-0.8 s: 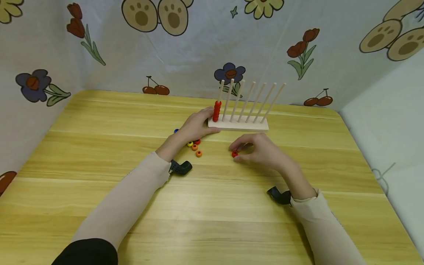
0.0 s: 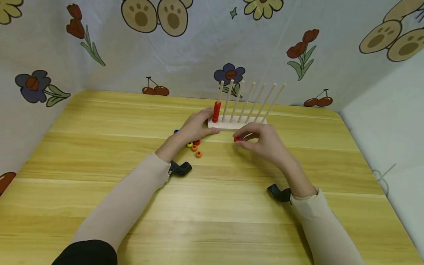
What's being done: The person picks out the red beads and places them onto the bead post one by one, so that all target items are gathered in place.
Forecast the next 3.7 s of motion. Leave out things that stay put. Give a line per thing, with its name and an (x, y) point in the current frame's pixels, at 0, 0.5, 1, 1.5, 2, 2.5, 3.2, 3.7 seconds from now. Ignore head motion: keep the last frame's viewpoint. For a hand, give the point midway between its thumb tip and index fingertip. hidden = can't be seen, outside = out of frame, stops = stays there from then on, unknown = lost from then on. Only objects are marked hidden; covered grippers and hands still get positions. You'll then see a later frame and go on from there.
red bead: (236, 139) (231, 112) (223, 78) (222, 80) (223, 80) (223, 80) (218, 101) (218, 101)
right hand: (238, 141) (232, 111) (224, 78) (221, 79) (224, 79) (225, 81) (246, 76) (279, 89)

